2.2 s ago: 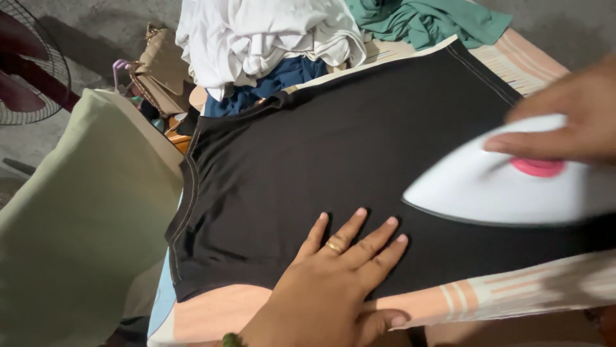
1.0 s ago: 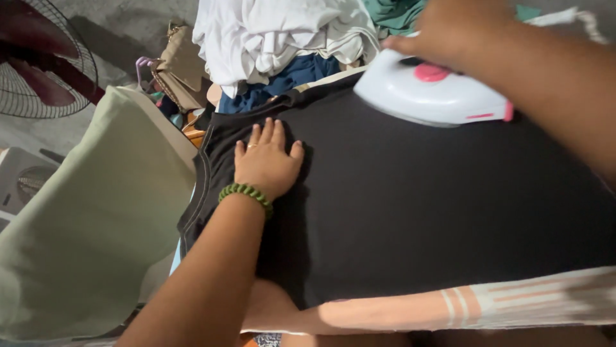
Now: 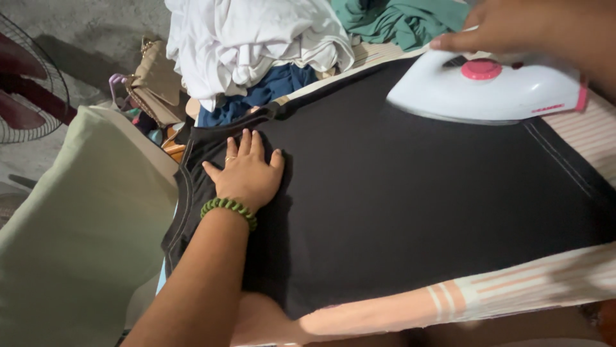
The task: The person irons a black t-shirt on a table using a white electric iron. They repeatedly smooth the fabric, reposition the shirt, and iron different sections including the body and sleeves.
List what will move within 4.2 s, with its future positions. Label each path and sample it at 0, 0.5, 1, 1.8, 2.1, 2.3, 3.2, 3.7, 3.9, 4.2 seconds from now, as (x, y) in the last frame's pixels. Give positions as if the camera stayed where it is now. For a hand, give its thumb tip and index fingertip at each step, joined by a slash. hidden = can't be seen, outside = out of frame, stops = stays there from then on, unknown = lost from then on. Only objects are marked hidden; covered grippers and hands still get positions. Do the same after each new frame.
white and pink electric iron: (486, 85) (537, 160) (540, 145) (368, 100) (286, 123) (249, 137) (260, 157) (249, 189) (237, 201) (235, 201)
black t-shirt: (380, 188) (380, 188) (380, 188) (362, 194) (348, 198) (340, 207) (358, 205) (342, 207) (343, 216) (351, 207)
left hand: (277, 154)/(253, 131) (276, 155)/(262, 131) (285, 159)/(281, 131) (199, 155)/(183, 143) (178, 154)/(179, 160) (175, 155)/(181, 161) (172, 162)/(176, 166) (160, 238)/(159, 254) (151, 236)/(157, 239) (145, 242)/(154, 244)
right hand: (441, 49)/(476, 51) (511, 133)/(528, 123) (486, 101)/(518, 86) (316, 76)/(346, 72) (236, 104)/(273, 93) (195, 117)/(237, 105) (206, 139)/(251, 125) (195, 185)/(231, 161) (180, 197)/(220, 172) (177, 204)/(217, 177)

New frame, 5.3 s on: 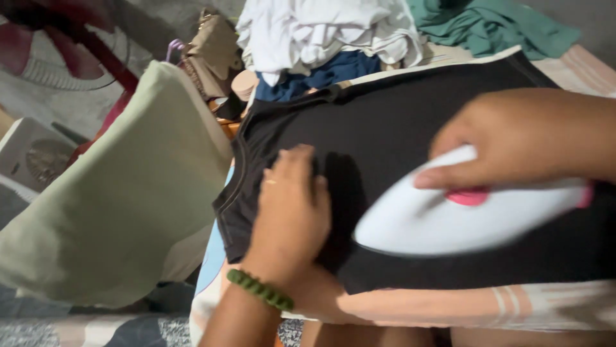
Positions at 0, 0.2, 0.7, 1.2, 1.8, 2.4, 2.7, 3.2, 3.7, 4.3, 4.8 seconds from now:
white and pink electric iron: (467, 210) (565, 204) (546, 234) (593, 231) outside (563, 122) (561, 87) (535, 76) (567, 79) outside outside
black t-shirt: (409, 159) (409, 159) (409, 159) (409, 159) (409, 159) (409, 159) (409, 159) (409, 159) (409, 159) (409, 159) (448, 165)
left hand: (321, 180)/(308, 146) (373, 219)/(355, 172) (376, 224)/(361, 174) (368, 221)/(362, 174) (400, 207)/(389, 163) (412, 131)/(398, 101) (409, 120)/(394, 91) (410, 116)/(393, 88) (398, 115)/(387, 90) (369, 150)/(363, 119) (466, 262)/(462, 247)
right hand: (439, 184)/(459, 178) (538, 175)/(547, 164) (529, 210)/(542, 204) (566, 198)/(578, 188) (585, 171)/(615, 167) (547, 81)/(556, 75) (532, 40)/(561, 57) (489, 47)/(517, 44) (502, 50)/(527, 39) (519, 63)/(534, 51) (542, 133)/(558, 109)

